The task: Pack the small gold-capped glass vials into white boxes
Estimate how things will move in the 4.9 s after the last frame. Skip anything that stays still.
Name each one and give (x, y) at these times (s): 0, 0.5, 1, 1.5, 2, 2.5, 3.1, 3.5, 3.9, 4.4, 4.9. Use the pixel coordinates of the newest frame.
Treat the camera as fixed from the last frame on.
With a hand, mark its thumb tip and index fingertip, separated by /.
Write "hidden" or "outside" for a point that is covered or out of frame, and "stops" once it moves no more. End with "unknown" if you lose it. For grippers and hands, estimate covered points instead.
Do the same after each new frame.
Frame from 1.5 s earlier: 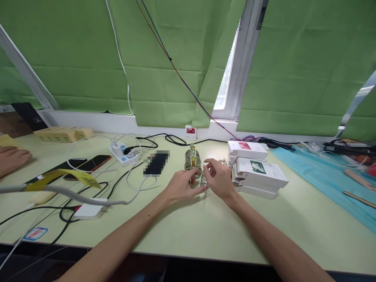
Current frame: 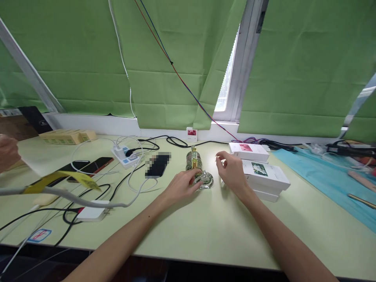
right hand: (218, 159)/(215, 158) (224, 172)/(221, 174) (218, 183)/(219, 183) (225, 180)/(226, 185) (236, 179)/(228, 180) (230, 189)/(223, 192) (228, 196)/(222, 179) (229, 193)/(224, 186) (224, 194)/(223, 179) (226, 195)/(221, 181) (228, 193)/(221, 188)

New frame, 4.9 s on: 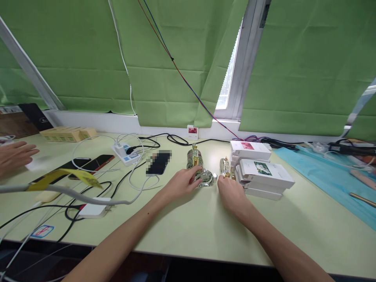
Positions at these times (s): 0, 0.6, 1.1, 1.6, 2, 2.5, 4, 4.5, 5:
right hand: (229, 191)/(222, 186) (230, 187)/(221, 184) (229, 187)/(217, 182) (225, 186)/(214, 180) (222, 177)/(214, 176) (215, 164)/(210, 163) (209, 167)/(204, 167) stops

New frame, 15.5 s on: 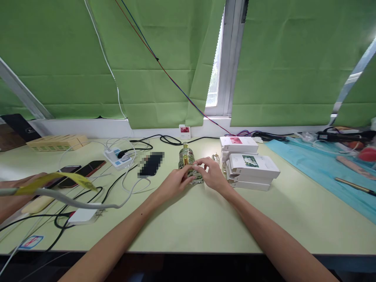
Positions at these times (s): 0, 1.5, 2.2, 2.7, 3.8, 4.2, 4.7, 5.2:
right hand: (196, 166)/(193, 168) (193, 167)/(195, 167) (193, 169)/(194, 158) stops

